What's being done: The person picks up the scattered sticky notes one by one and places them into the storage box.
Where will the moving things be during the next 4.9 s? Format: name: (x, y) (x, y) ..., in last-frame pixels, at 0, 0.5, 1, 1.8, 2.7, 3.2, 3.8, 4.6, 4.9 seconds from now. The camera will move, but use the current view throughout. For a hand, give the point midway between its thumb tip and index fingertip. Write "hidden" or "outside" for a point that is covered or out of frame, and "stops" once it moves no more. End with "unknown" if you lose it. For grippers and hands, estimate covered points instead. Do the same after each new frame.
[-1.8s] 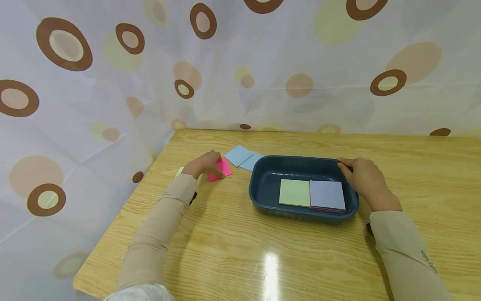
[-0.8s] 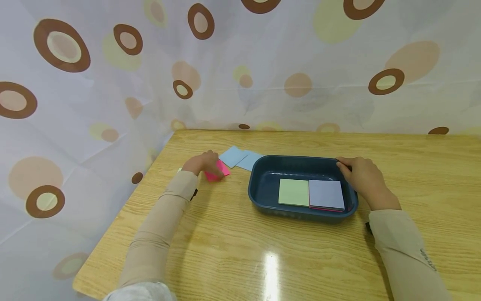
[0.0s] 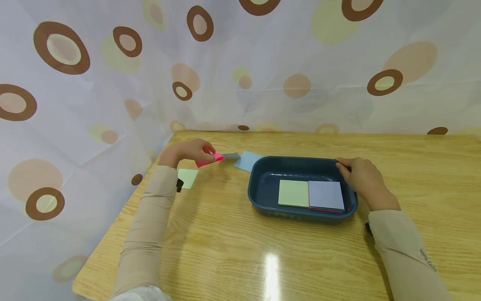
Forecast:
pink sticky note pad: (210, 159) (222, 156) (252, 157) (288, 175) (293, 195) stops
light blue sticky note pad: (230, 156) (231, 165) stops
left hand: (222, 157) (233, 154) (262, 156) (297, 175) (305, 195) (305, 196) (305, 196) (299, 179) (275, 155)

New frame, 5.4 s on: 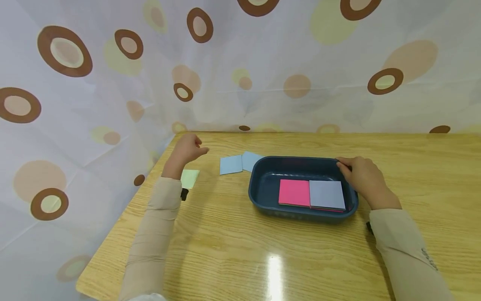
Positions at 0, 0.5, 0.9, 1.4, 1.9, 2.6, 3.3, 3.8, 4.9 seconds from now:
light green sticky note pad: (188, 179) (187, 179) (187, 179) (188, 178) (190, 177) (193, 173) (260, 144) (302, 164) (295, 194)
left hand: (212, 149) (198, 170) (199, 175) (199, 174) (200, 171) (204, 171) (264, 146) (306, 164) (305, 194)

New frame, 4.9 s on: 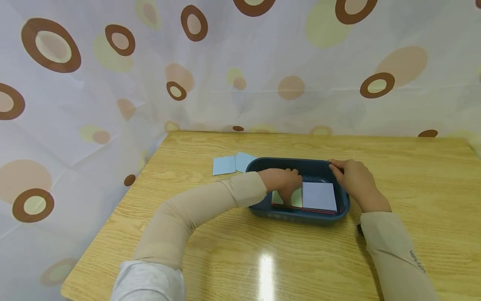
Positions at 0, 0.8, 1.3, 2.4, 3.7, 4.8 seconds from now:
light blue sticky note pad: (224, 165) (224, 165) (224, 165) (224, 165) (223, 167) (259, 154)
left hand: (298, 195) (295, 194) (291, 176) (239, 156) (239, 164) (269, 156)

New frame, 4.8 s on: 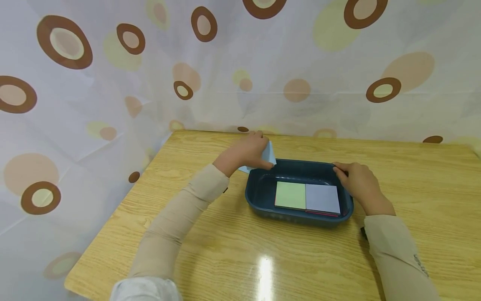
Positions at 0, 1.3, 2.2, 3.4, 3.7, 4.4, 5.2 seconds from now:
light blue sticky note pad: (265, 155) (291, 196) stops
left hand: (274, 156) (306, 197) (307, 197) (279, 138) (260, 148) (260, 166) (256, 166)

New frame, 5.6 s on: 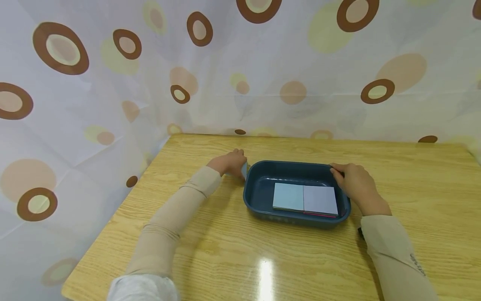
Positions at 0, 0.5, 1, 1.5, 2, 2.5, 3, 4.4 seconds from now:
light blue sticky note pad: (243, 169) (242, 161) (253, 150) (285, 166) (287, 186) (288, 196) stops
left hand: (251, 173) (249, 164) (262, 151) (294, 164) (306, 184) (301, 195) (303, 195) (306, 195)

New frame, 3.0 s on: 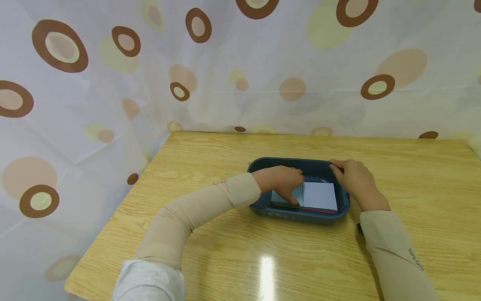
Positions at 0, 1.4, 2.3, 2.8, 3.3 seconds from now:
light blue sticky note pad: (287, 194) (288, 194) (287, 193) (288, 193) (286, 182)
dark blue storage box: (296, 191) (296, 191) (296, 190) (296, 190) (293, 179)
left hand: (302, 192) (306, 191) (275, 159) (255, 170) (254, 164)
right hand: (332, 164) (333, 164) (337, 162) (347, 185) (341, 173)

